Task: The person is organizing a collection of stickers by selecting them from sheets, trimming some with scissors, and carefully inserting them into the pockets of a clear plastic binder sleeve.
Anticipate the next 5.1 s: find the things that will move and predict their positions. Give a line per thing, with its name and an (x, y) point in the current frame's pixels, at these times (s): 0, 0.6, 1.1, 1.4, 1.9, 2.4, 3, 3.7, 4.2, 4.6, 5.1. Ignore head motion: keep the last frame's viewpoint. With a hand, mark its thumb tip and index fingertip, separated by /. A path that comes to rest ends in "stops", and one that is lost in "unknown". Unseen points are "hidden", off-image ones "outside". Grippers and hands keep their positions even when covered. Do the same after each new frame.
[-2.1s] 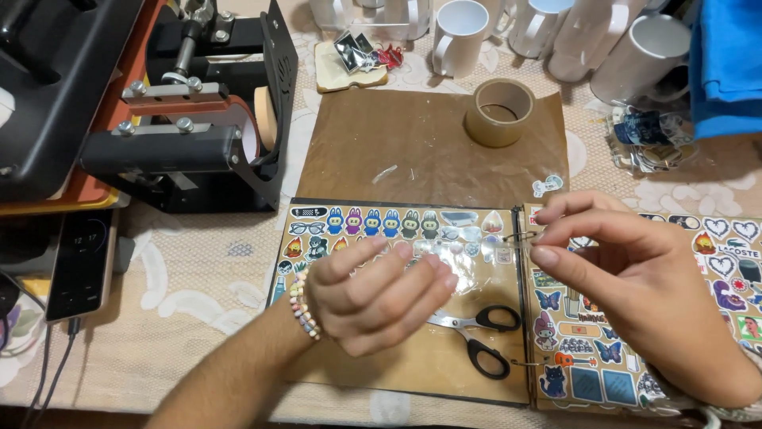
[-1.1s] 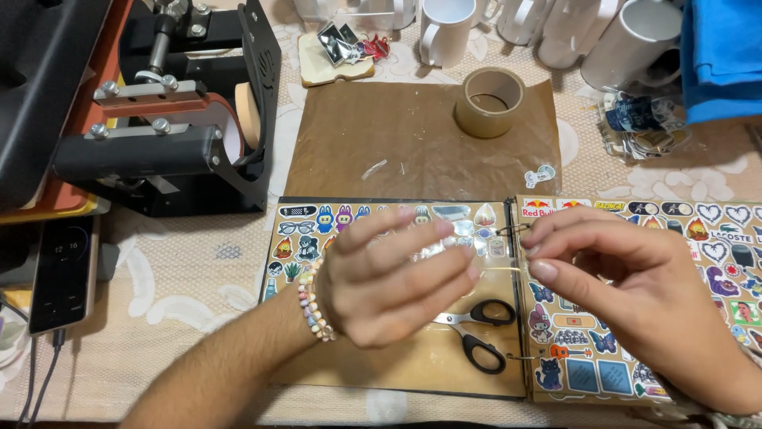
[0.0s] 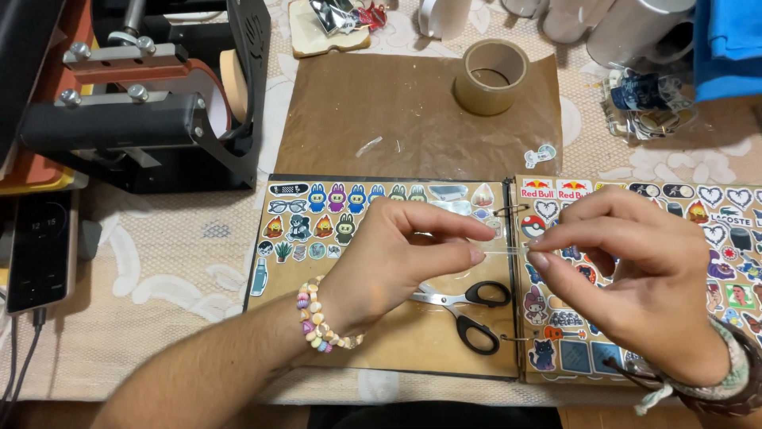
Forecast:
black-handled scissors: (452, 302) (452, 302) (452, 302) (452, 302) (452, 302) (452, 302) (452, 302) (452, 302) (448, 292) (519, 297) (502, 294)
strip of clear tape: (502, 249) (510, 261) (505, 271) (503, 273) (502, 262) (504, 248) (484, 240) (480, 238) (461, 224) (455, 216) (463, 215)
left hand: (484, 255)/(493, 240) (486, 266)/(495, 245) (470, 252)/(478, 245) (495, 323)/(496, 242) (495, 272)/(488, 254) (492, 248)/(488, 244) (489, 268)/(488, 222) (474, 240)/(473, 230) (446, 232)/(455, 222) (444, 227)/(452, 214) (459, 224)/(463, 220)
right hand: (534, 251)/(536, 247) (540, 284)/(548, 270) (532, 290)/(549, 281) (531, 285)/(551, 274) (531, 264)/(543, 253) (522, 262)/(531, 237) (518, 242)/(521, 242) (534, 235)/(502, 196) (475, 320)/(463, 305) (481, 324)/(501, 299) (466, 332)/(489, 312)

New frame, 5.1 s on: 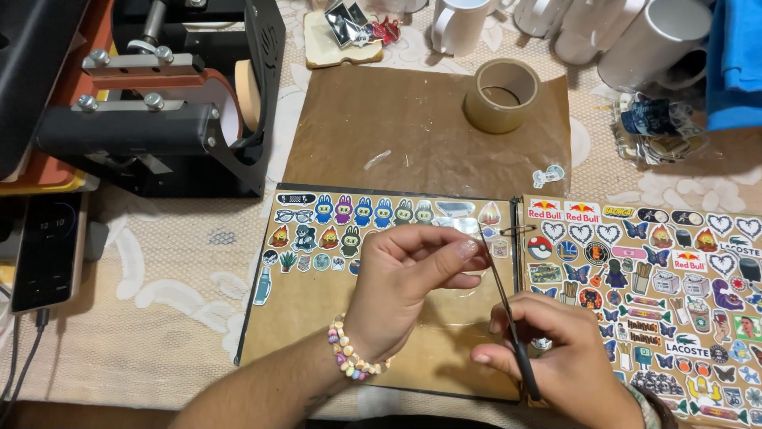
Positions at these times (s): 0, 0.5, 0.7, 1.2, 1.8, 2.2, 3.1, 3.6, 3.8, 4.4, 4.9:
black-handled scissors: (511, 322) (521, 313) (511, 286) (511, 291) (451, 323) stops
strip of clear tape: (475, 241) (470, 239) (459, 219) (467, 214) hidden hidden hidden hidden hidden hidden hidden
small white-backed sticker: (552, 173) (552, 173) (552, 173) (552, 173) hidden hidden (485, 304) (487, 355) (477, 353) (482, 362) (479, 364)
left hand: (471, 249)/(474, 245) (459, 252)/(464, 240) (456, 246)/(445, 215) (463, 236)/(455, 204) (398, 222)/(373, 181) (375, 216)/(352, 181) (445, 316)/(431, 317) outside/(464, 355) (425, 417)/(472, 364) (465, 378)/(473, 371) (457, 372)/(468, 358)
right hand: (472, 356)/(496, 337) (480, 334)/(503, 328) (497, 310)/(513, 296) (505, 303)/(520, 290) (541, 199)/(531, 188) (537, 185)/(533, 172) (522, 347)/(497, 317) (482, 369)/(506, 363) (501, 377)/(484, 370) (502, 388)/(494, 369) (487, 374)/(490, 370)

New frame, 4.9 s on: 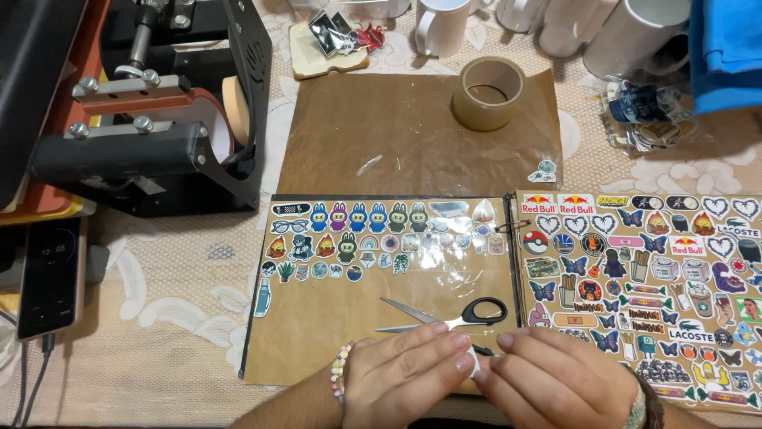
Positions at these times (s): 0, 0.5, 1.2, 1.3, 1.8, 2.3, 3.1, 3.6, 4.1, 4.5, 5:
small white-backed sticker: (474, 363) (471, 361) (467, 355) (468, 355) (468, 355) (462, 342) (417, 266) (406, 254) stops
left hand: (452, 372)/(461, 358) (417, 406)/(458, 352) (426, 379)/(460, 353) (426, 383)/(458, 354) (438, 373)/(462, 350) (456, 336)/(344, 259) (412, 273)/(355, 190) (397, 272)/(395, 220) (402, 278)/(406, 224) stops
right hand: (484, 373)/(486, 369) (482, 369)/(483, 364) (494, 370)/(482, 359) (497, 372)/(481, 359) (497, 367)/(483, 353) (477, 351)/(480, 344) (440, 278)/(452, 261) (429, 264)/(430, 254) (434, 263)/(435, 252) (427, 266)/(426, 254) (433, 262)/(431, 251)

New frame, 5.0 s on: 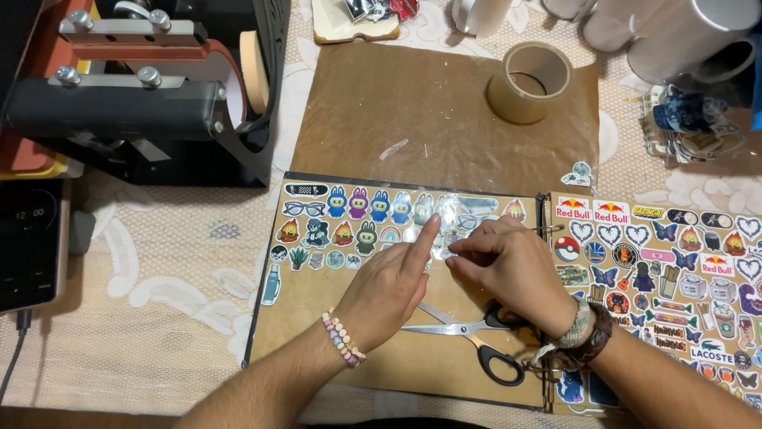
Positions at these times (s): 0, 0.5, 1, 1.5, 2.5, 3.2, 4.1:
black-handled scissors: (468, 329) (468, 329) (468, 329) (468, 329) (515, 347) (522, 339) (518, 309)
strip of clear tape: hidden hidden hidden hidden (469, 267) (470, 265) (464, 242)
left hand: (420, 275)/(434, 219) (430, 283)/(441, 226) (431, 283)/(436, 220) (428, 286)/(449, 238) (445, 280)/(454, 258) (460, 273)/(468, 258) (454, 251)/(464, 218)
right hand: (455, 261)/(453, 248) (456, 260)/(452, 250) (447, 262)/(445, 252) (489, 264)/(487, 242) (487, 399)/(502, 352) (493, 379)/(504, 344) (524, 330)/(529, 305)

